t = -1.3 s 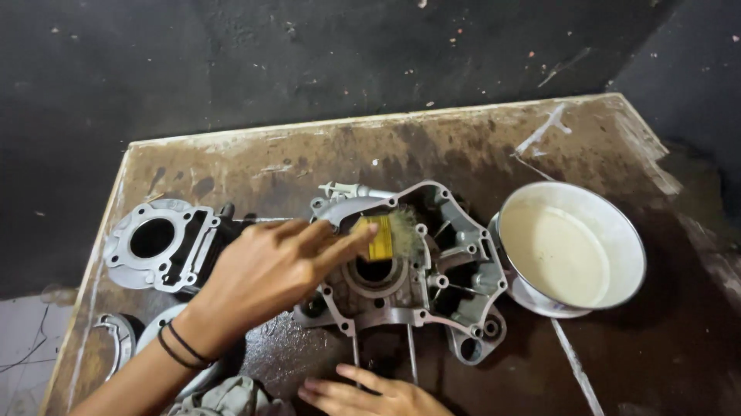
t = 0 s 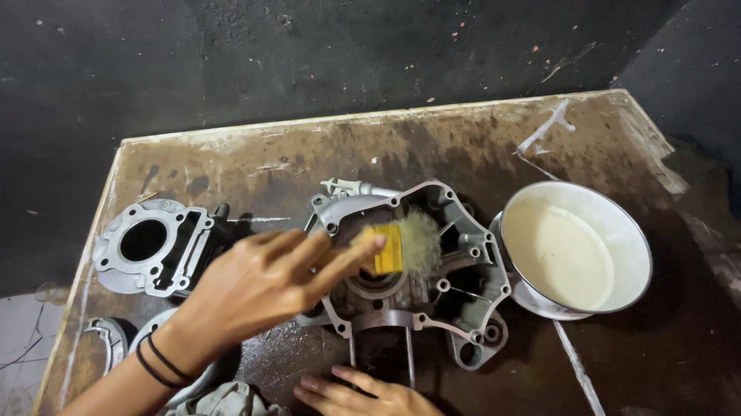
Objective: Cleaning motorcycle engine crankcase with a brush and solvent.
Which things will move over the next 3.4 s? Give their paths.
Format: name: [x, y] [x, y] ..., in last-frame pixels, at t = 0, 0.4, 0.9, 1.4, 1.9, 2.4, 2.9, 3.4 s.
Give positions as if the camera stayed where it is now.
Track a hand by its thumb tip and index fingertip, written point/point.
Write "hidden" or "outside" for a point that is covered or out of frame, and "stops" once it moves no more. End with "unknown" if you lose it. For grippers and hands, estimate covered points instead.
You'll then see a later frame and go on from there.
yellow paintbrush with red handle tip: [380, 250] [368, 266] [371, 253] [374, 284] [365, 293] [336, 299] [475, 264] [583, 223]
left hand: [310, 266]/[374, 237] [300, 283]/[367, 245] [313, 278]/[374, 234] [308, 299]/[367, 261] [311, 317]/[369, 270] [271, 337]/[330, 278] [426, 308]/[468, 229] [394, 409]/[410, 405]
right hand: [345, 407]/[303, 390] [343, 401]/[304, 384] [342, 410]/[298, 392] outside/[303, 399] outside/[308, 401] outside [474, 309]/[482, 255] [570, 235]/[584, 221]

